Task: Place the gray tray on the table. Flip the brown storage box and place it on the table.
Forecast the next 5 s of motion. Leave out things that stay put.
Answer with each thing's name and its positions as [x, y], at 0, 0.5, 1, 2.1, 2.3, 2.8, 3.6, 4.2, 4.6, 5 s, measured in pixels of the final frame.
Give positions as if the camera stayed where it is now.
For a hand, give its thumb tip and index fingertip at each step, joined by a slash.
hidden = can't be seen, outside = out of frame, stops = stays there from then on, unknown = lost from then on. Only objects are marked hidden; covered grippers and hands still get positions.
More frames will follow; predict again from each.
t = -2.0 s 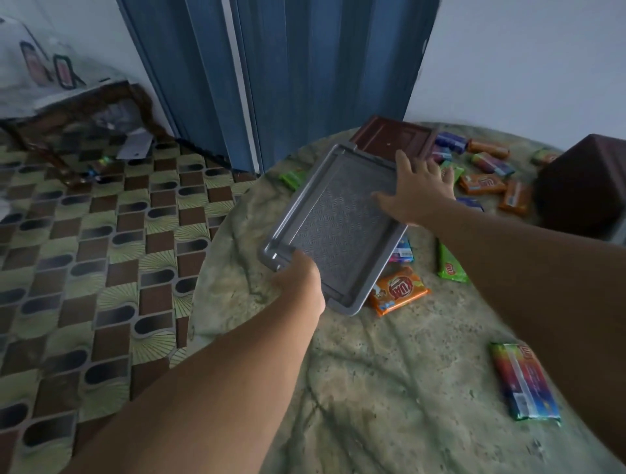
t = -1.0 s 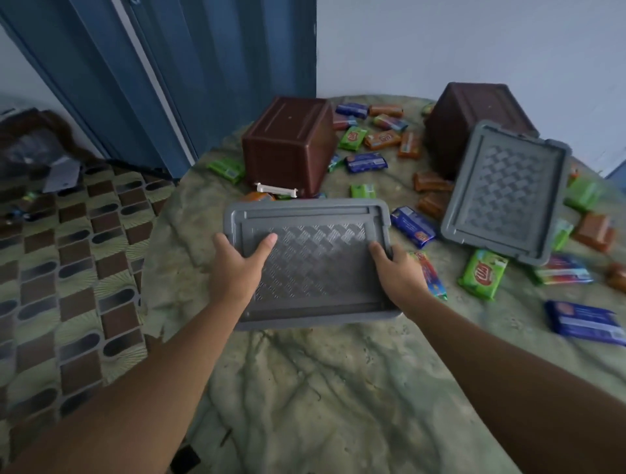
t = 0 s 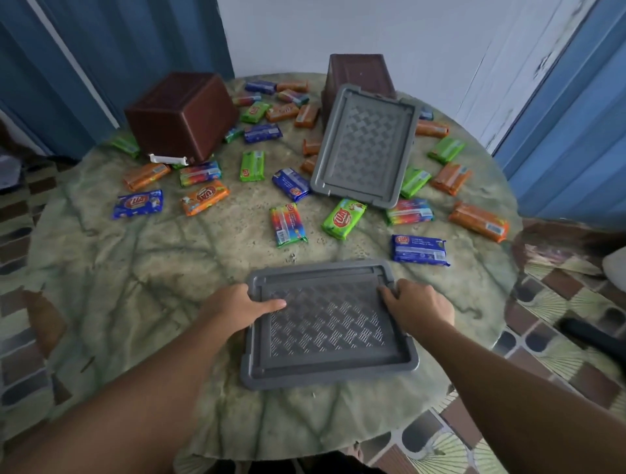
gray plastic tray: [329, 324] [322, 308] stops
brown storage box: [182, 117] [182, 117] [182, 117] [182, 117] [182, 117] [174, 114] [153, 94] [130, 104] [137, 124] [119, 150]
left hand: [288, 299]/[248, 306] [189, 260]/[179, 269] [53, 217]/[53, 218] [75, 102]/[68, 110] [93, 93]/[84, 100] [146, 64]/[150, 67] [148, 40]/[150, 62] [107, 44]/[112, 52] [103, 89]/[115, 77] [80, 114]/[98, 104]
right hand: [383, 285]/[399, 300] [285, 251]/[296, 250] [164, 209]/[174, 215] [155, 150]/[160, 154] [164, 142]/[168, 149] [182, 141]/[193, 149] [169, 121]/[151, 110] [166, 111]/[175, 120] [181, 132]/[180, 148] [180, 161]/[180, 165]

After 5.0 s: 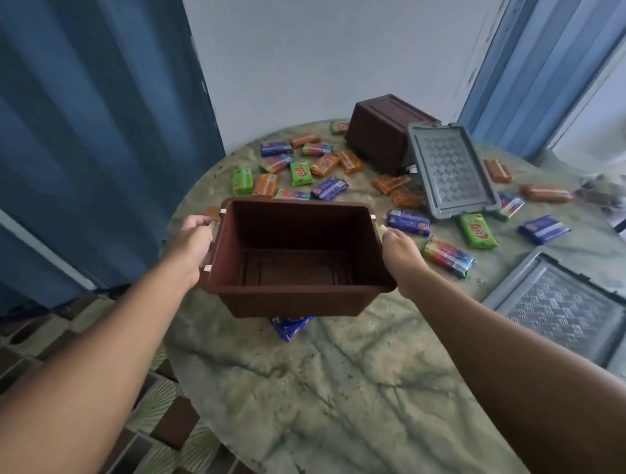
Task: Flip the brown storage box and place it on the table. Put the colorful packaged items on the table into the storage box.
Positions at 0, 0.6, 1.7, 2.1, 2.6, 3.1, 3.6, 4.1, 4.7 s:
brown storage box: [298, 258] [363, 318] [428, 386] stops
blue packet: [291, 325] [291, 325] [291, 325] [291, 325] [310, 302] [309, 298] [325, 268] [392, 380] [384, 375]
orange packet: [354, 271] [354, 271] [354, 271] [354, 271] [351, 279] [349, 284] [368, 252] [414, 360] [411, 364]
left hand: [206, 239]/[215, 219] [277, 271]/[271, 281] [343, 340]/[316, 336] [345, 298]/[322, 321] [315, 308]/[299, 303] [315, 316]/[291, 292] [347, 283]/[302, 266] [400, 401]/[373, 357] [386, 391]/[365, 357]
right hand: [390, 238]/[374, 244] [420, 269]/[418, 269] [436, 312]/[419, 290] [401, 289]/[388, 280] [368, 279]/[336, 263] [368, 284]/[338, 265] [364, 274]/[369, 234] [420, 387]/[405, 335] [419, 384]/[396, 338]

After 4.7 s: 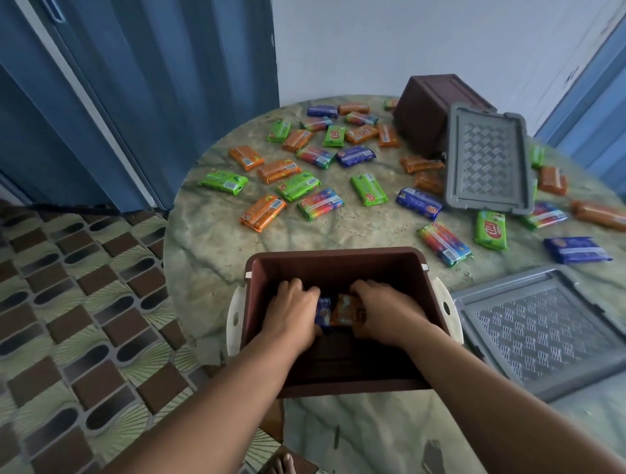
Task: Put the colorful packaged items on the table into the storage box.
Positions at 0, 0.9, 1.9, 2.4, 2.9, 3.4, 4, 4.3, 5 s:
brown storage box: [340, 323] [340, 323] [340, 323] [340, 323] [327, 304] [287, 267] [285, 260] stops
blue packet: [322, 312] [315, 309] [312, 309] [257, 258] stops
orange packet: [348, 310] [353, 334] [341, 308] [299, 253] stops
orange packet: [263, 212] [263, 212] [263, 212] [263, 212] [263, 212] [263, 212] [263, 212] [263, 212] [274, 205]
left hand: [320, 328]/[314, 294] [306, 323]/[309, 304] [307, 320]/[312, 299] [293, 246]/[275, 225] [286, 253]/[260, 252] [255, 223]/[232, 223] [253, 218]/[238, 204] [252, 198]/[242, 218] [280, 222]/[259, 206]
right hand: [353, 334]/[350, 290] [343, 301]/[359, 287] [346, 319]/[341, 288] [353, 261]/[352, 230] [335, 252]/[340, 239] [302, 225]/[306, 212] [300, 222]/[303, 207] [293, 192]/[302, 210] [326, 218]/[311, 196]

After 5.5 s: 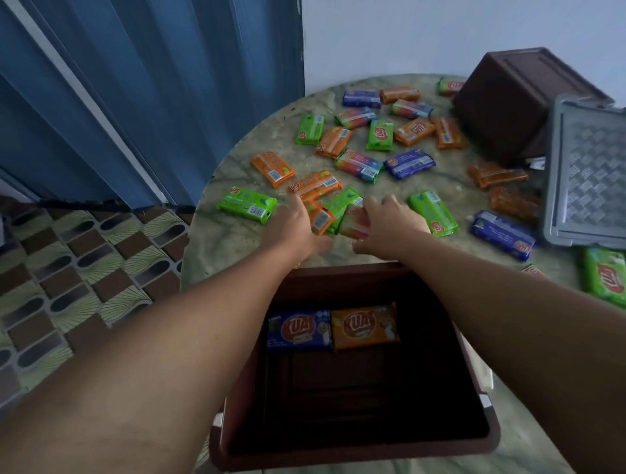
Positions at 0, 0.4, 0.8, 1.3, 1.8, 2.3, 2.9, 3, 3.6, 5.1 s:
brown storage box: [354, 366] [354, 366] [354, 366] [354, 366] [354, 366] [354, 366] [354, 366] [354, 366] [354, 366] [337, 345]
orange packet: [316, 217] [311, 225] [310, 342] [321, 337] [321, 358] [315, 355] [317, 354] [317, 350] [318, 348] [280, 314]
rainbow packet: [354, 222] [360, 226] [348, 338] [352, 342] [354, 340] [345, 335] [351, 328] [353, 332] [351, 348] [335, 315]
left hand: [330, 238]/[291, 199] [329, 259]/[291, 208] [315, 390]/[310, 341] [323, 363]/[315, 353] [315, 388]/[313, 345] [293, 382]/[302, 345] [307, 382]/[310, 345] [307, 384]/[310, 348] [309, 385]/[310, 352] [265, 276]/[248, 261]
right hand: [355, 248]/[367, 213] [355, 267]/[383, 217] [370, 381]/[355, 323] [371, 381]/[360, 322] [372, 379]/[360, 321] [347, 388]/[356, 345] [365, 334]/[343, 320] [368, 339]/[347, 327] [357, 359]/[336, 329] [355, 271]/[352, 251]

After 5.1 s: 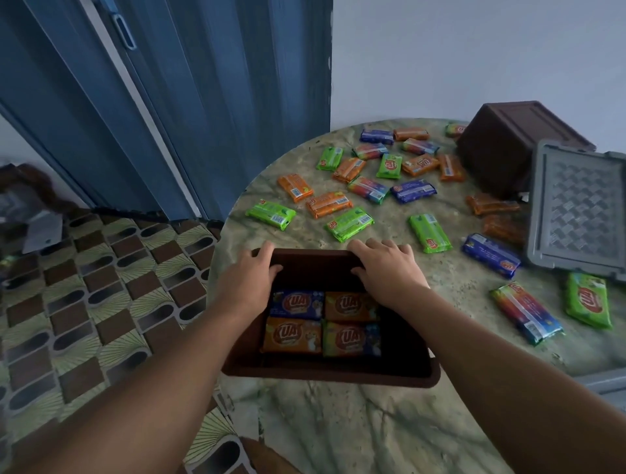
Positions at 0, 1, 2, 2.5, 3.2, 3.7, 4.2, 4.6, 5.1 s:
brown storage box: [331, 319] [304, 263] [298, 258] stops
green packet: [272, 214] [272, 214] [284, 219] [297, 198] [291, 236] [295, 256] [300, 261] stops
green packet: [349, 224] [349, 224] [347, 232] [346, 214] [327, 253] [326, 266] [331, 271] stops
left hand: [280, 263]/[267, 250] [273, 215]/[264, 205] [267, 209]/[285, 201] [290, 211]/[287, 186] [286, 249]/[280, 219] [287, 264]/[293, 231] [286, 253]/[289, 244] [285, 239]/[305, 228] [270, 246]/[287, 248]
right hand: [353, 266]/[352, 250] [333, 229]/[337, 216] [354, 228]/[333, 214] [325, 220]/[343, 195] [307, 261]/[328, 228] [318, 280]/[329, 245] stops

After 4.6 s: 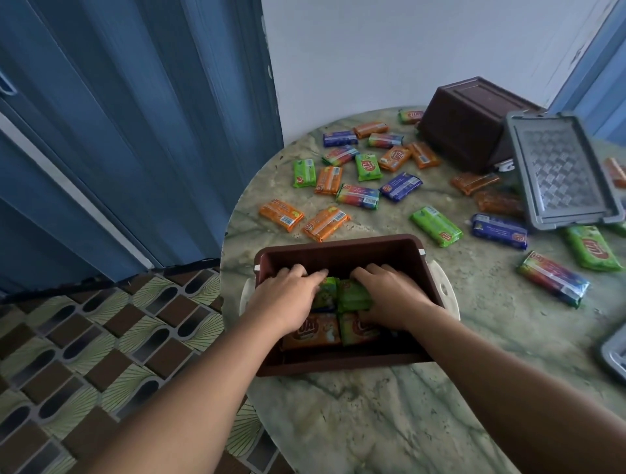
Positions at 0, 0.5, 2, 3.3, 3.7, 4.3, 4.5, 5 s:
brown storage box: [346, 305] [346, 305] [346, 305] [345, 305] [311, 290] [298, 273] stops
green packet: [325, 295] [322, 293] [324, 295] [279, 273] stops
green packet: [354, 295] [353, 294] [355, 293] [346, 280] stops
left hand: [313, 283]/[328, 262] [297, 295]/[313, 290] [304, 297]/[323, 285] [286, 253]/[272, 250] [261, 243]/[249, 242] [258, 228]/[247, 226] [258, 229]/[248, 224] [262, 221]/[257, 221]
right hand: [359, 315]/[351, 274] [355, 315]/[351, 275] [351, 306]/[346, 278] [358, 252]/[360, 238] [331, 243]/[333, 229] [322, 231]/[327, 217] [323, 232]/[328, 217] [315, 214]/[328, 221]

